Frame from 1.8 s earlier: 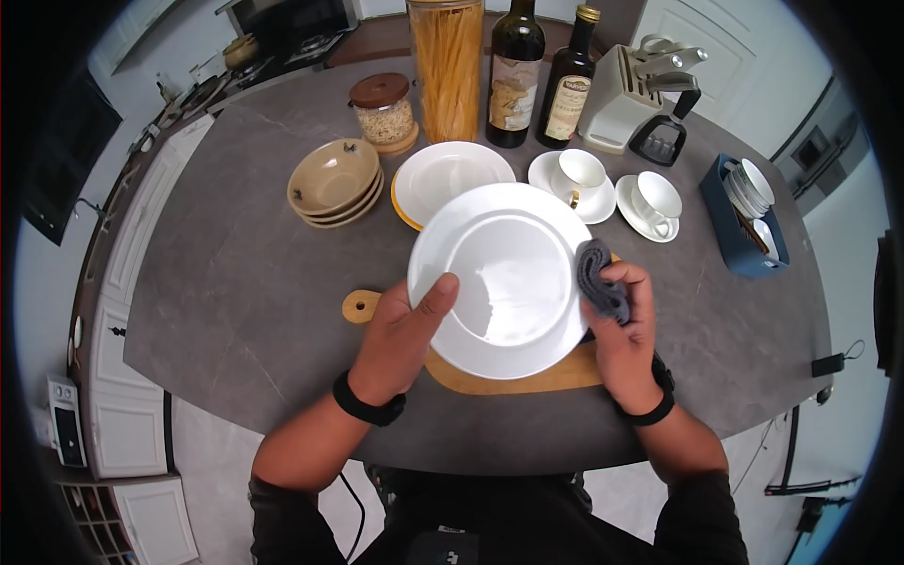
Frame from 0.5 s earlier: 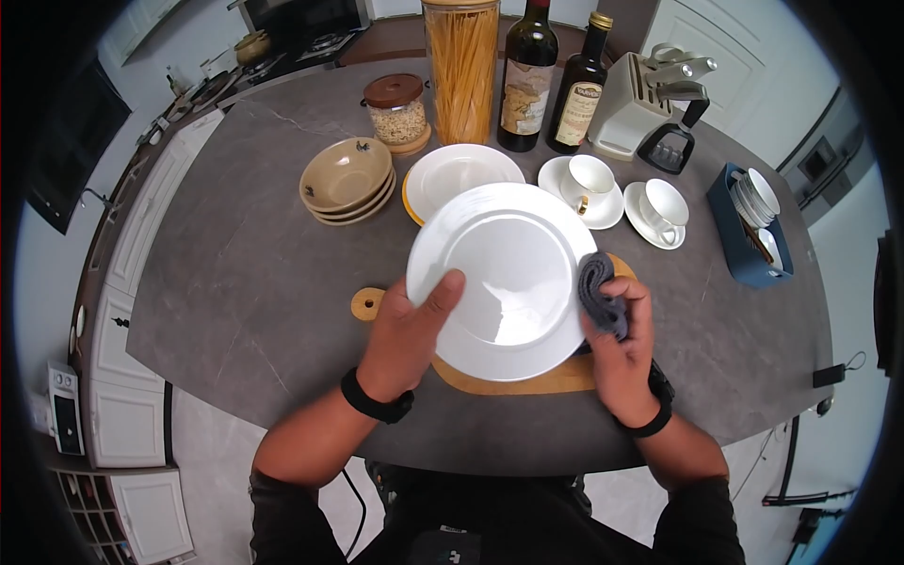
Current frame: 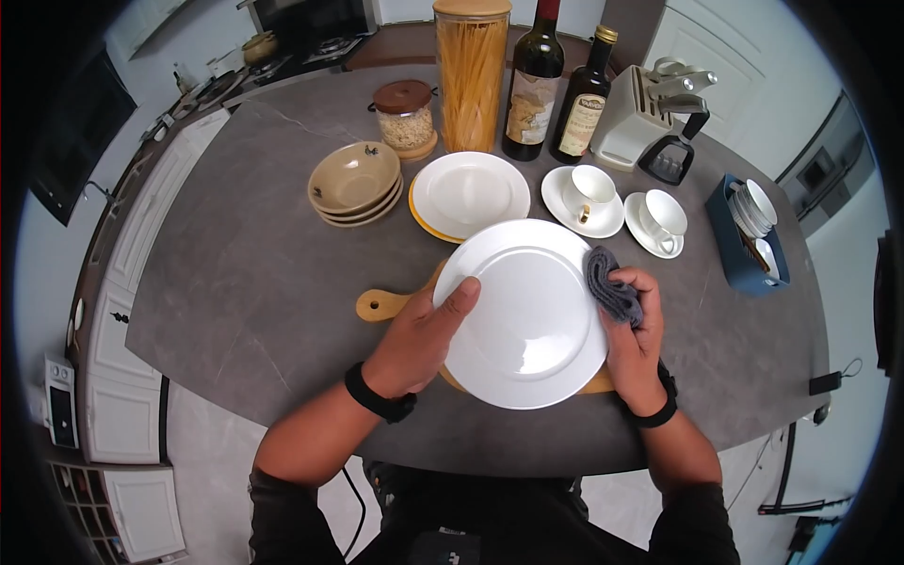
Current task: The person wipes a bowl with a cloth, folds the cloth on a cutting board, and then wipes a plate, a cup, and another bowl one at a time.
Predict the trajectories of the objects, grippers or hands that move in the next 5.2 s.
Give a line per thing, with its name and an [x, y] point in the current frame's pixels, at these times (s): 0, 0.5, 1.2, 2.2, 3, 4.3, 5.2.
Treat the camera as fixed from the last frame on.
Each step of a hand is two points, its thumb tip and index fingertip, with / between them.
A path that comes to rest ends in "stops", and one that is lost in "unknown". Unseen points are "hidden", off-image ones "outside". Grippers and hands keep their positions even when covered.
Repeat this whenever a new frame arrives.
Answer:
white plate: [523, 314] [487, 264] [502, 269] [537, 304] [532, 313] [541, 335] [535, 331]
gray cloth: [612, 285] [556, 349] [506, 368] [539, 358] [558, 348] [539, 330] [548, 330]
left hand: [472, 280]/[492, 280] [419, 247]/[452, 247] [472, 289]/[474, 264] [497, 316]/[501, 289] [495, 304]/[506, 288] [522, 329]/[526, 305] [502, 309]/[510, 301]
right hand: [608, 307]/[612, 278] [561, 369]/[559, 325] [538, 404]/[496, 359] [550, 391]/[533, 364] [553, 388]/[539, 368] [554, 350]/[536, 317] [537, 378]/[512, 358]

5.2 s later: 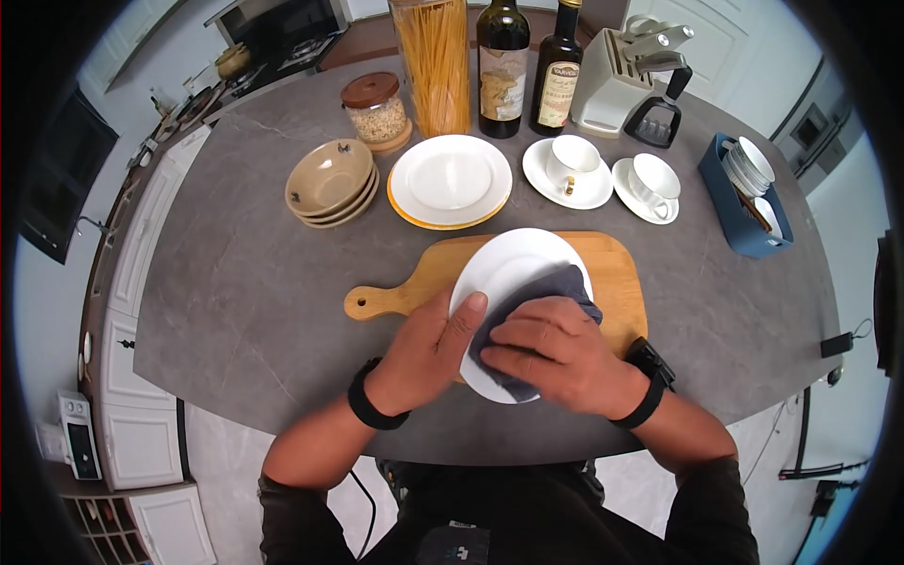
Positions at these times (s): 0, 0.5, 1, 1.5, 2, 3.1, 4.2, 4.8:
white plate: [520, 314] [493, 289] [475, 253] [506, 271] [503, 268] [514, 317] [504, 297] [520, 305]
gray cloth: [534, 311] [554, 308] [607, 288] [627, 256] [625, 269] [649, 306] [565, 282] [570, 293]
left hand: [479, 294]/[492, 284] [453, 275]/[468, 270] [411, 247]/[435, 240] [429, 261]/[456, 255] [428, 268]/[445, 255] [413, 248]/[472, 278] [466, 293]/[487, 283] [492, 323]/[504, 316]
right hand: [527, 363]/[497, 344] [558, 328]/[537, 301] [596, 305]/[589, 270] [617, 256]/[608, 229] [589, 280]/[589, 240] [611, 323]/[620, 266] [580, 309]/[569, 266] [568, 310]/[565, 270]

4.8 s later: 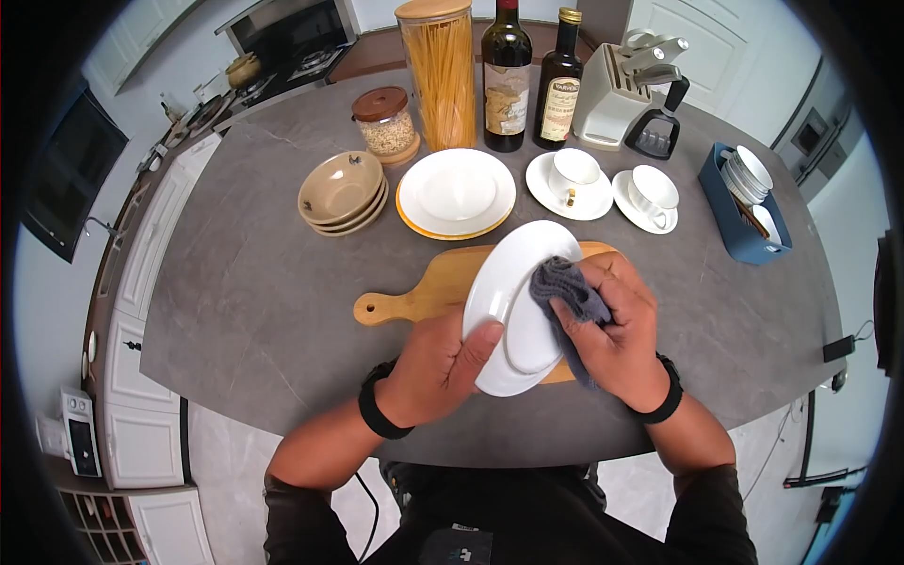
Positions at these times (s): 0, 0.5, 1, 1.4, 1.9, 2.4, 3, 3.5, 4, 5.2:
white plate: [521, 308] [513, 301] [516, 310] [515, 308] [501, 299] [497, 294] [507, 298] [511, 304] [519, 315] [497, 297]
gray cloth: [568, 297] [532, 359] [555, 300] [555, 305] [566, 284] [539, 362] [523, 370] [520, 374] [528, 329] [522, 358]
left hand: [495, 324]/[506, 319] [474, 307]/[490, 299] [487, 323]/[501, 318] [490, 330]/[499, 321] [475, 313]/[487, 310] [460, 295]/[474, 296] [468, 299]/[480, 299] [473, 307]/[485, 308] [491, 324]/[502, 314] [457, 294]/[476, 298]
right hand: [567, 313]/[563, 275] [550, 378]/[521, 345] [571, 321]/[550, 277] [567, 322]/[548, 282] [578, 305]/[563, 267] [553, 373]/[534, 345] [539, 371]/[513, 342] [540, 383]/[512, 353] [547, 346]/[512, 312] [524, 370]/[520, 334]

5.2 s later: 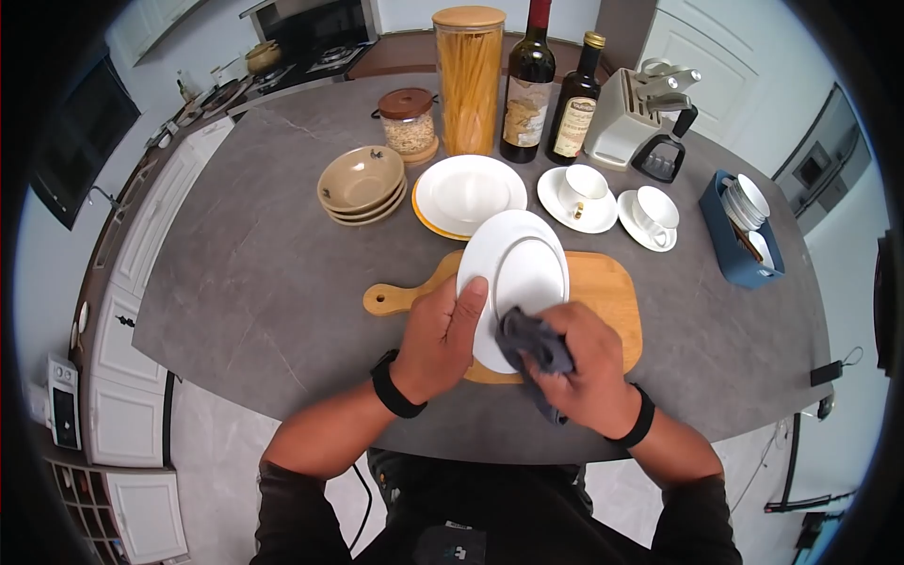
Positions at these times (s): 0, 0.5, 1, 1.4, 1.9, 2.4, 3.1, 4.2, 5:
white plate: [513, 291] [515, 291] [529, 293] [582, 303] [549, 330] [541, 334] [515, 322] [514, 321] [534, 335]
gray cloth: [533, 349] [508, 370] [610, 300] [605, 278] [638, 341] [660, 327] [549, 281] [624, 302] [633, 306]
left hand: [478, 283]/[491, 292] [465, 272]/[488, 296] [496, 282]/[501, 289] [553, 321]/[538, 312] [501, 365]/[523, 344] [494, 384]/[509, 365] [461, 309]/[451, 301] [455, 299]/[453, 290] [471, 316]/[469, 302]
right hand: [532, 361]/[534, 325] [533, 394]/[504, 360] [617, 319]/[610, 287] [602, 268]/[607, 241] [636, 345]/[631, 316] [663, 333]/[654, 306] [547, 280]/[538, 261] [633, 317]/[619, 299] [637, 320]/[630, 300]

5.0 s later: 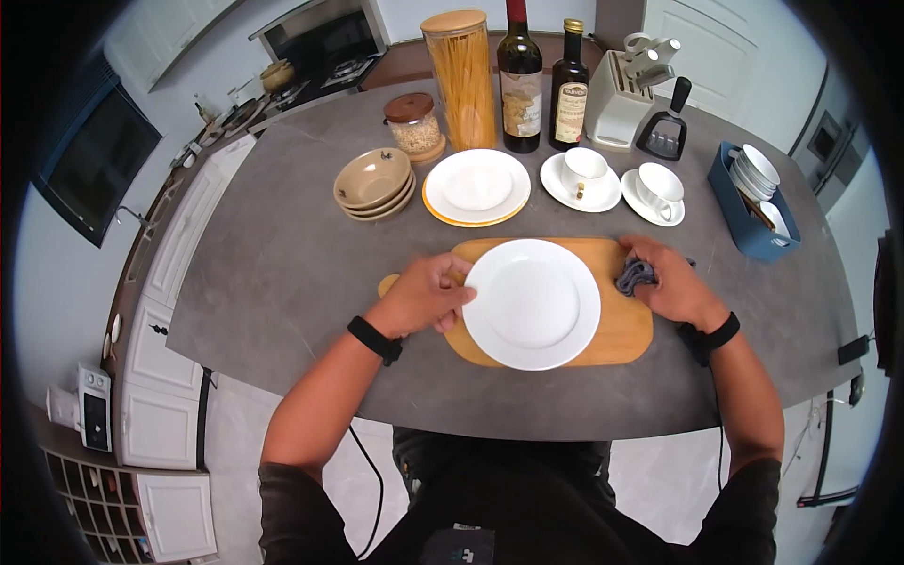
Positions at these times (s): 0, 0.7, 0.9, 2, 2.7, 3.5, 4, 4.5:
white plate: [531, 304] [533, 310] [522, 307] [328, 276] stops
gray cloth: [636, 275] [623, 278] [621, 282] [620, 283] [618, 284] [620, 284] [620, 287] [635, 263]
white plate: [476, 185] [476, 185] [476, 185] [476, 185] [476, 185] [473, 187] [473, 188] [535, 292]
left hand: [474, 292]/[474, 281] [475, 295]/[476, 302] [463, 294]/[463, 299] [287, 292]/[291, 298] [358, 229]/[348, 252] [459, 204]/[444, 224] [449, 198]/[448, 208] [503, 256]/[508, 261]
right hand: [641, 290]/[632, 270] [633, 296]/[623, 266] [632, 298]/[623, 270] [629, 302]/[620, 272] [627, 301]/[620, 273] [629, 304]/[623, 273] [628, 304]/[622, 275] [635, 281]/[631, 250]

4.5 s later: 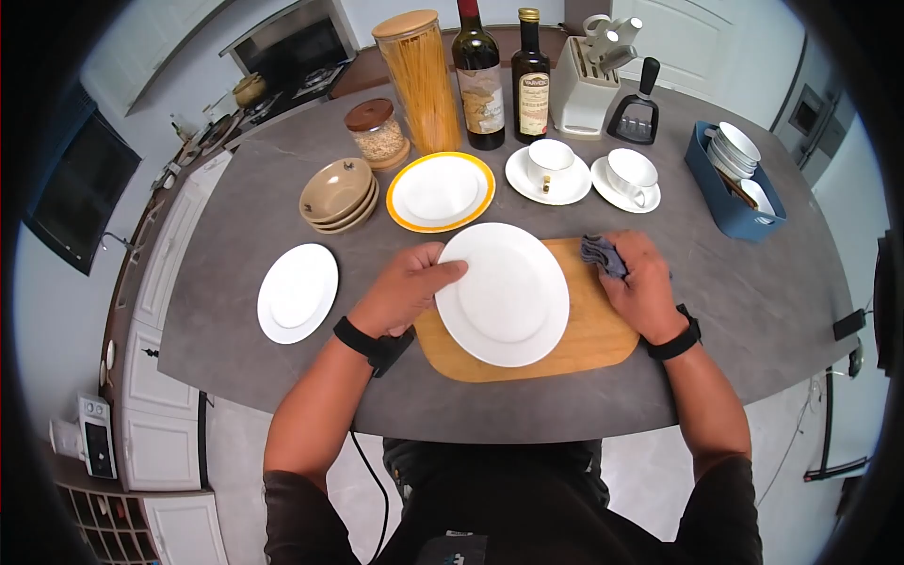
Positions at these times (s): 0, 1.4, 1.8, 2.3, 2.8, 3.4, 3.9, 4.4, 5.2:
gray cloth: [605, 256] [565, 293] [567, 308] [500, 311] [497, 274] [525, 371] [540, 287] [536, 346] [473, 260]
white plate: [501, 294] [505, 300] [506, 314] stops
left hand: [462, 261]/[469, 264] [471, 284]/[455, 285] [472, 287]/[461, 284] [474, 285]/[468, 283] [469, 281]/[468, 290] [472, 275]/[460, 286] stops
right hand: [607, 274]/[599, 243] [578, 308]/[553, 283] [582, 321]/[557, 299] [520, 317]/[489, 295] [508, 285]/[504, 271] [541, 380]/[508, 362] [554, 299]/[535, 281] [556, 370]/[505, 346] [493, 265]/[487, 250]

